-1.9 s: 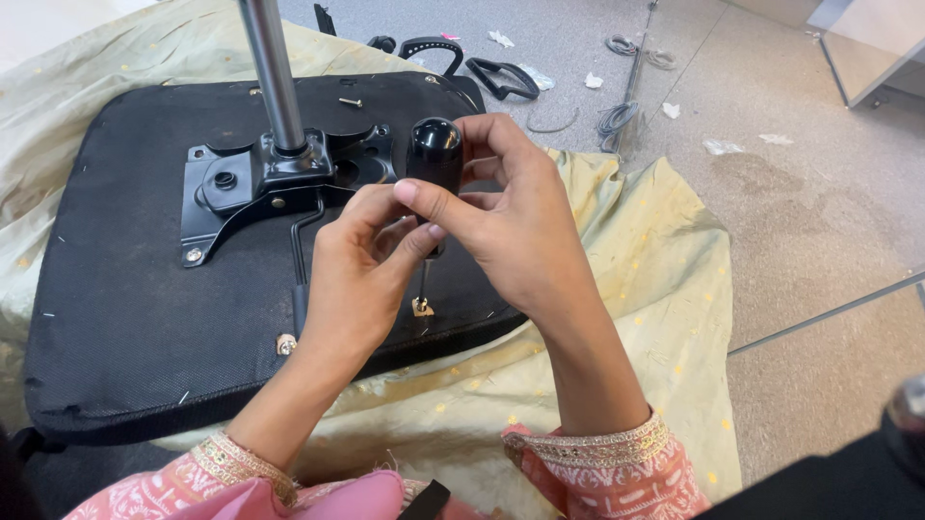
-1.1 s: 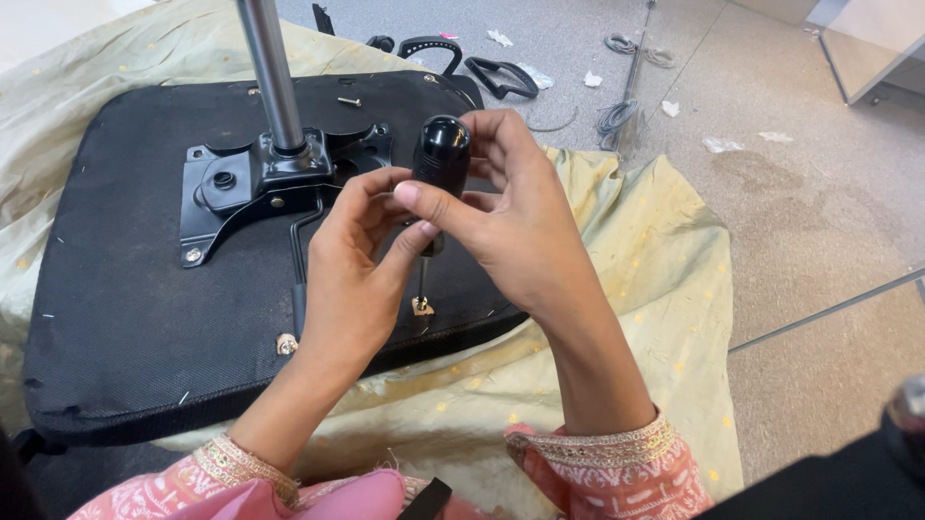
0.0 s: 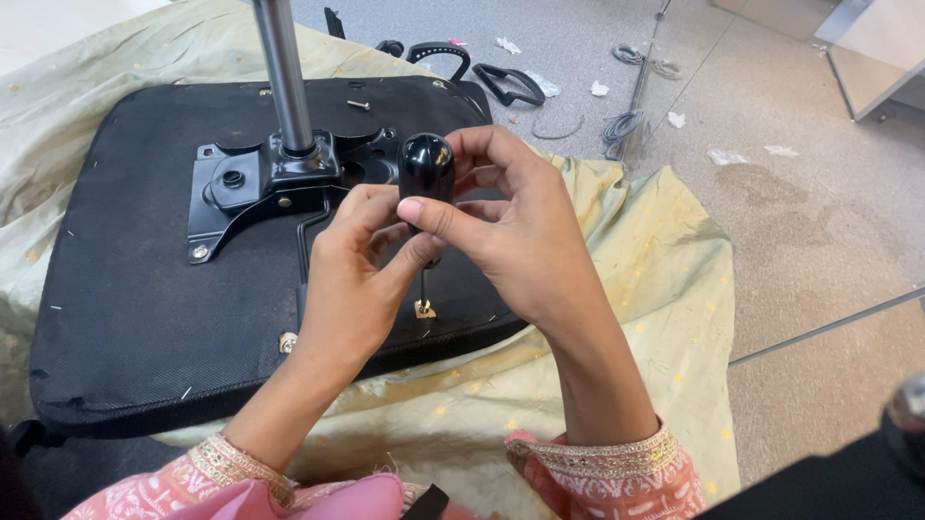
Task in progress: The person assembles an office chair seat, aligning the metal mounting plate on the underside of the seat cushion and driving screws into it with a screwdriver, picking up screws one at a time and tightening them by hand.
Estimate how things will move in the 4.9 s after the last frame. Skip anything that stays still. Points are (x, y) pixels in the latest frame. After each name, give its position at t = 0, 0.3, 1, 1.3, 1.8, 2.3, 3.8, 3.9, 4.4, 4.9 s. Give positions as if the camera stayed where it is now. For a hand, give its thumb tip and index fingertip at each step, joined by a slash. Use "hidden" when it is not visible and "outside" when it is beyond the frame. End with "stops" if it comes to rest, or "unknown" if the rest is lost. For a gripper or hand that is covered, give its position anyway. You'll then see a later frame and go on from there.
left hand: (440, 235)/(436, 197) (421, 216)/(402, 174) (424, 224)/(409, 158) (423, 223)/(427, 190) (417, 218)/(410, 187) (451, 246)/(427, 188) (434, 235)/(424, 186) (427, 229)/(410, 178) (438, 232)/(429, 188) (436, 234)/(425, 188)
right hand: (413, 207)/(436, 155) (426, 197)/(438, 137) (427, 209)/(433, 139) (413, 214)/(442, 165) (426, 209)/(420, 145) (409, 218)/(451, 162) (419, 208)/(441, 145) (429, 195)/(436, 125) (402, 216)/(419, 150) (415, 212)/(419, 139)

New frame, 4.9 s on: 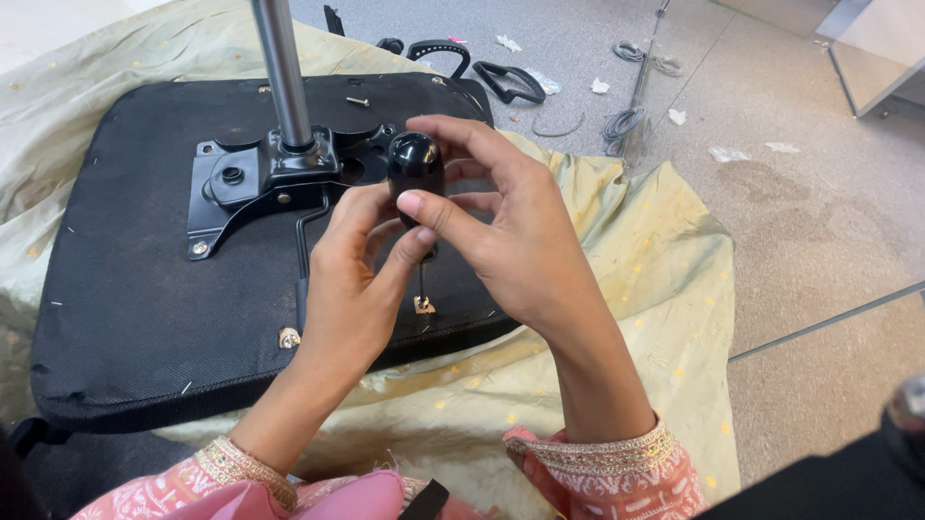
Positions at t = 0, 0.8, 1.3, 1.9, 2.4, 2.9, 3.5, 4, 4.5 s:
left hand: (431, 229)/(419, 182) (436, 233)/(409, 180) (408, 215)/(406, 172) (414, 226)/(402, 178) (439, 234)/(434, 199) (418, 225)/(410, 180) (420, 221)/(416, 192) (435, 233)/(432, 192) (413, 217)/(412, 186)
right hand: (409, 205)/(413, 133) (414, 205)/(431, 149) (423, 200)/(421, 129) (423, 198)/(427, 134) (409, 210)/(439, 153) (434, 200)/(432, 146) (420, 213)/(428, 159) (418, 205)/(444, 139) (430, 192)/(429, 135)

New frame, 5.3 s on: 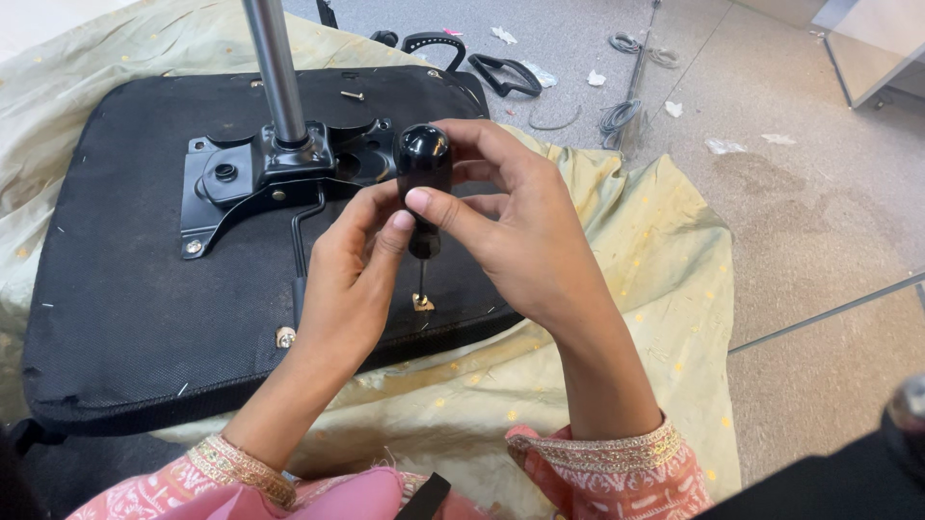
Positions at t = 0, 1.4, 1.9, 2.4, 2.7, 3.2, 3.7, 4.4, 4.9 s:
black-handled screwdriver: (423, 198) (425, 203) (430, 207) (434, 200) (433, 201) (434, 205) (416, 200) (422, 203) (441, 208)
left hand: (411, 217)/(420, 193) (432, 235)/(423, 196) (429, 233)/(417, 194) (434, 229)/(417, 194) (429, 232)/(426, 196) (440, 232)/(412, 176) (408, 211)/(398, 160) (410, 212)/(398, 173) (444, 236)/(417, 188)
right hand: (416, 198)/(424, 141) (428, 192)/(416, 126) (405, 200)/(436, 142) (425, 191)/(432, 142) (425, 193)/(447, 131) (417, 202)/(446, 153) (432, 190)/(424, 128) (427, 191)/(423, 131) (411, 208)/(455, 162)

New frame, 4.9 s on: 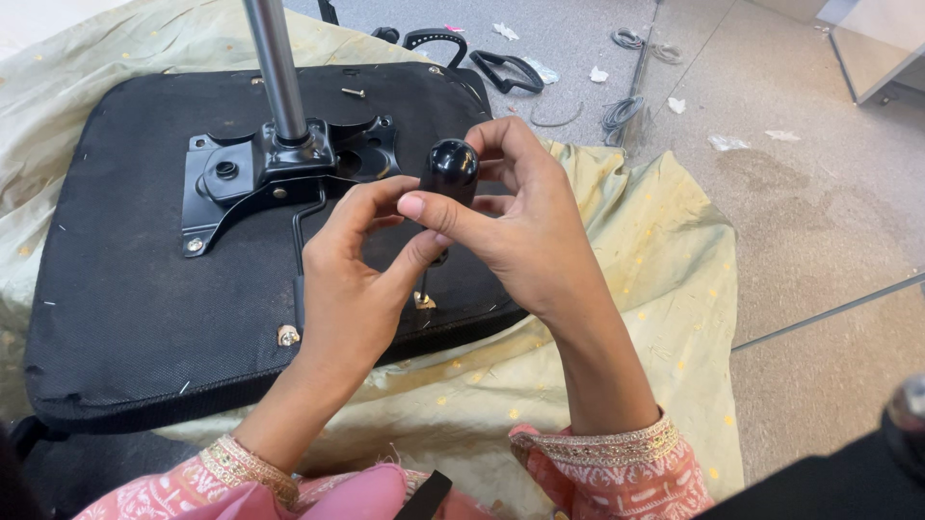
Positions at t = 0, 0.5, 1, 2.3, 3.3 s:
black-handled screwdriver: (442, 205) (424, 201) (415, 202) (426, 201) (406, 198)
left hand: (445, 233)/(418, 185) (413, 214)/(398, 173) (416, 217)/(395, 173) (428, 219)/(408, 174) (409, 198)/(390, 159)
right hand: (412, 205)/(456, 158) (433, 190)/(422, 121) (416, 196)/(408, 126) (417, 198)/(419, 133) (401, 183)/(389, 130)

